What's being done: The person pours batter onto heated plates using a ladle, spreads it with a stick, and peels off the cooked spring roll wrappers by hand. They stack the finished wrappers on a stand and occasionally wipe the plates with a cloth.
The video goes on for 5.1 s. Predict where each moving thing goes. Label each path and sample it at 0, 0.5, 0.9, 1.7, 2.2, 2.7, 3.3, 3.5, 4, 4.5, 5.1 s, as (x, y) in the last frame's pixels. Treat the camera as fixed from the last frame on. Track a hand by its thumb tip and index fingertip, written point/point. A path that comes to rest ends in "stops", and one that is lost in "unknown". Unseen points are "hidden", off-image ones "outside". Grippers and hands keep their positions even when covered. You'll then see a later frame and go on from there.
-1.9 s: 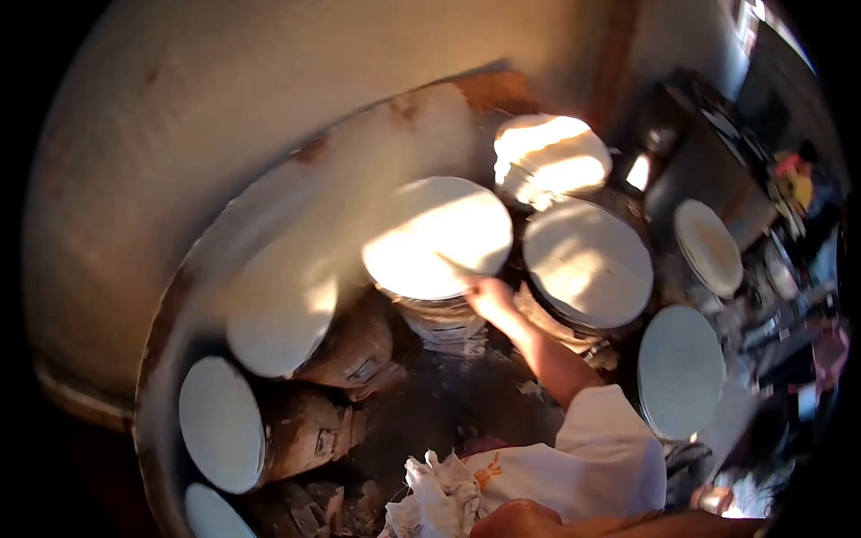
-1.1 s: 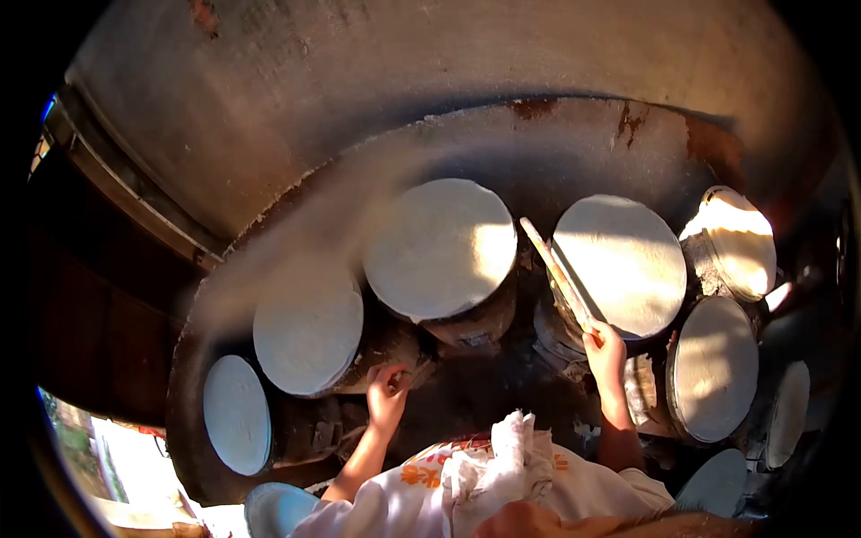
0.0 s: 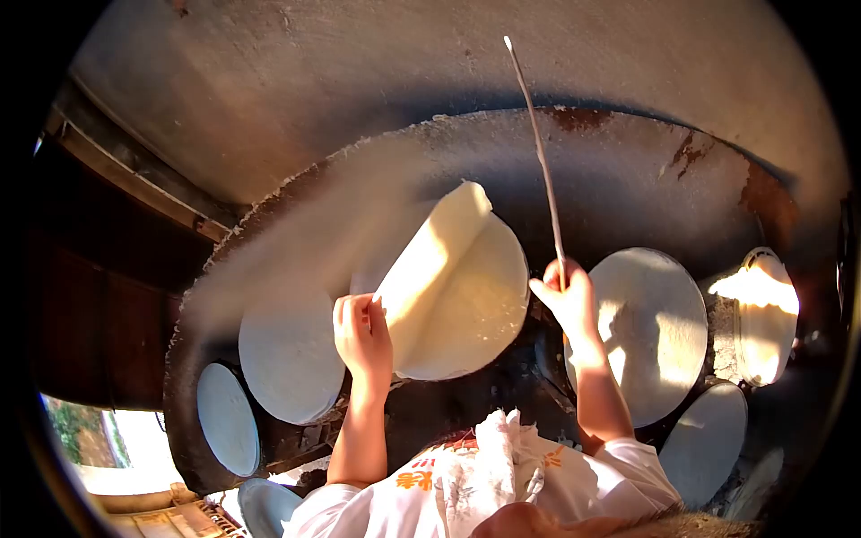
long flat wooden spreading stick: (543, 168) (489, 137) (745, 363) hidden hidden hidden outside outside hidden hidden hidden
thin round spring roll wrapper: (451, 285) (450, 339) (483, 445) hidden (756, 500) (756, 503) (756, 503) (756, 503) (756, 503) (756, 503) hidden
thin round spring roll wrapper: outside outside outside outside outside outside outside outside outside outside (755, 501)
left hand: (377, 301)/(373, 304) (370, 381)/(366, 384) (405, 515)/(399, 506) unknown
right hand: (534, 282)/(547, 281) (545, 268)/(553, 270) (662, 412)/(679, 411) unknown

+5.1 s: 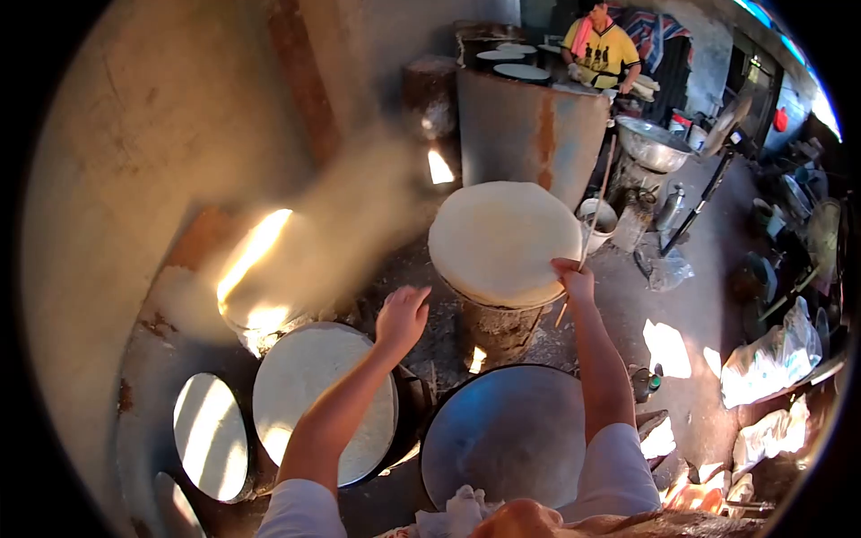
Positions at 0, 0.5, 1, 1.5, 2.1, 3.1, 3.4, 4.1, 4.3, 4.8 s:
long flat wooden spreading stick: (592, 229) (412, 537) outside hidden hidden hidden hidden outside (189, 523) (178, 514)
metal ladle: hidden hidden hidden hidden hidden hidden hidden hidden outside (150, 510)
left hand: (422, 307)/(425, 292) outside unknown
right hand: (565, 276)/(557, 262) (528, 348)/(527, 337) outside unknown

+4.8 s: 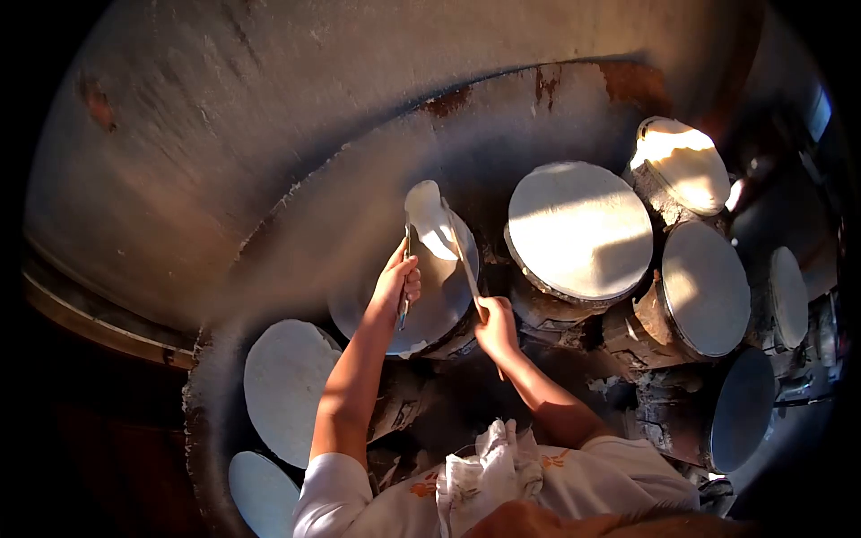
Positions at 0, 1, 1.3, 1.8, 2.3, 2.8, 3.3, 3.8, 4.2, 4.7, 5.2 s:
long flat wooden spreading stick: (470, 277) (417, 250) (412, 256) (393, 247) (391, 255) (385, 235) (405, 269) (440, 267) (376, 367) (422, 379) (452, 341)
metal ladle: (409, 245) (340, 275) (317, 293) (340, 297) (338, 309) (335, 326) (346, 361) (413, 341) (316, 402) (283, 467) (345, 383)
left hand: (416, 260)/(410, 237) (347, 298)/(338, 278) (318, 313)/(318, 313) (352, 318)/(341, 304) (365, 325)/(341, 320) (366, 342)/(340, 336) (377, 370)/(352, 364) (451, 370)/(419, 356) (333, 426)/(312, 396) (322, 500)/(292, 468) (380, 420)/(349, 386)
right hand: (485, 316)/(481, 297) (448, 284)/(438, 272) (440, 286)/(430, 275) (430, 255)/(422, 252) (438, 246)/(424, 246) (432, 230)/(421, 233) (449, 230)/(435, 233) (491, 251)/(476, 250) (395, 388)/(394, 378) (432, 384)/(432, 370) (502, 346)/(491, 337)

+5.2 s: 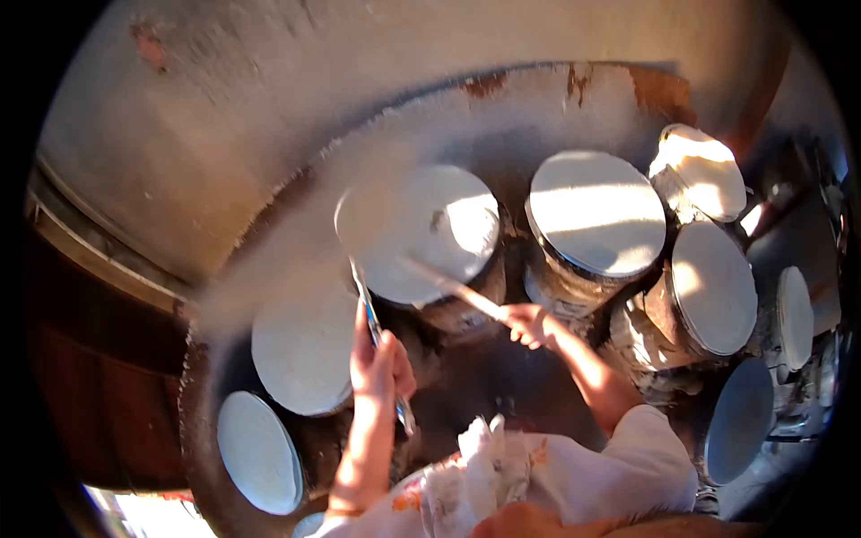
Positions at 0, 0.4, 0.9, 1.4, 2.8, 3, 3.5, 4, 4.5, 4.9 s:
long flat wooden spreading stick: (465, 292) (516, 226) (485, 239) (467, 218) (735, 489) (740, 485) (757, 454) (761, 456) (763, 440) (770, 433)
metal ladle: (363, 293) (423, 226) (414, 234) (418, 268) (759, 472) (766, 451) (768, 415) (764, 393) (759, 413) (751, 425)
left hand: (390, 334)/(365, 300) (436, 246)/(429, 226) (417, 231)/(415, 244) (413, 276)/(413, 305) (756, 472)/(757, 471) (762, 456)/(765, 450) (759, 424)/(767, 413) (752, 405)/(764, 390) (745, 437)/(754, 414) (729, 454)/(741, 432)
right hand: (512, 302)/(503, 294) (536, 261)/(534, 262) (520, 257)/(522, 267) (495, 266)/(490, 254) (713, 500)/(723, 498) (709, 503)/(722, 498) (727, 480)/(737, 473) (735, 479)/(743, 472) (746, 471)/(752, 461) (753, 464)/(757, 455)

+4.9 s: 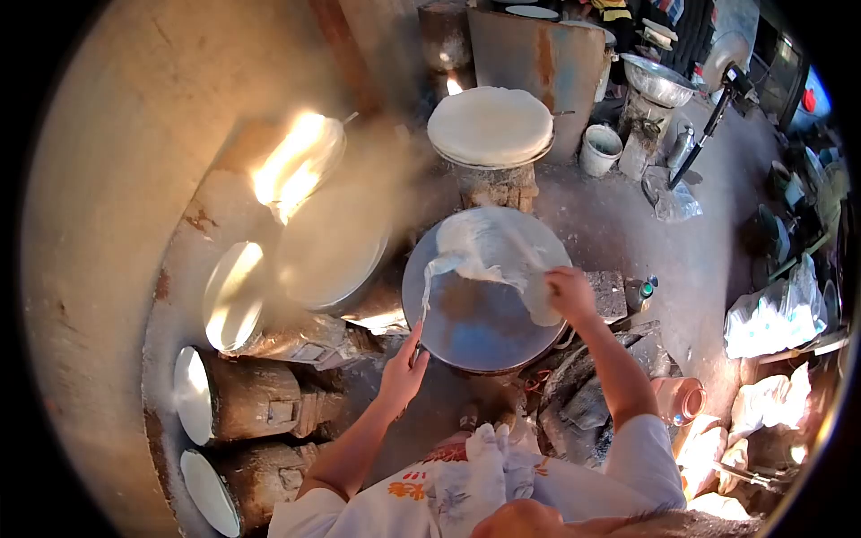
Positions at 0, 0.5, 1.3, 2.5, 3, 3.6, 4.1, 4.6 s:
long flat wooden spreading stick: (527, 253) (469, 271) (505, 285) (419, 367) (470, 385) (517, 365) (578, 352) (541, 342)
metal ladle: (425, 307) (451, 327) (395, 347) (195, 363) (239, 384) (412, 407) (470, 373) (435, 360)
left hand: (425, 357)/(416, 327) (437, 390)/(430, 360) (397, 389)/(387, 361) (239, 365)/(248, 337) (281, 377)/(289, 349) (418, 388)/(420, 348) (455, 375)/(456, 335) (434, 342)/(436, 325)
right hand: (551, 298)/(540, 287) (522, 297)/(512, 291) (549, 316)/(538, 304) (401, 383)/(413, 377) (459, 417)/(467, 408) (522, 400)/(521, 389) (563, 391)/(568, 371) (557, 385)/(557, 366)

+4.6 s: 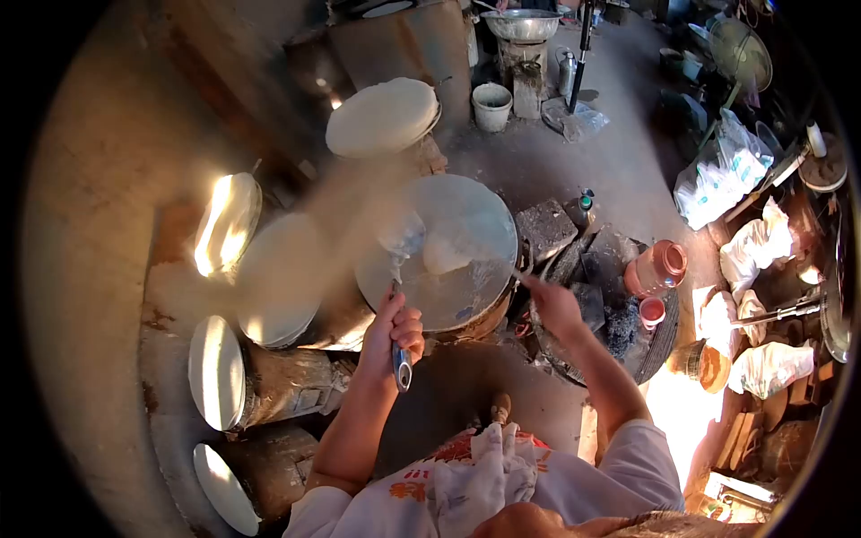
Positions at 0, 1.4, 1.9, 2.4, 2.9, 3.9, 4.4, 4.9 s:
long flat wooden spreading stick: (500, 266) (534, 325) (423, 483) outside outside (185, 523) (247, 204) (286, 185)
metal ladle: (398, 285) (467, 354) outside outside outside hidden hidden hidden
thin round spring roll wrapper: outside outside outside outside outside outside (237, 280) (278, 279)
left hand: (399, 294)/(395, 281) (457, 371)/(456, 374) outside outside outside outside (229, 363)/(224, 356) (265, 335)/(262, 331)
right hand: (536, 297)/(527, 280) (597, 362)/(592, 349) (472, 459)/(458, 458) outside outside (225, 528)/(223, 521) (261, 261)/(269, 251) (306, 237)/(316, 232)

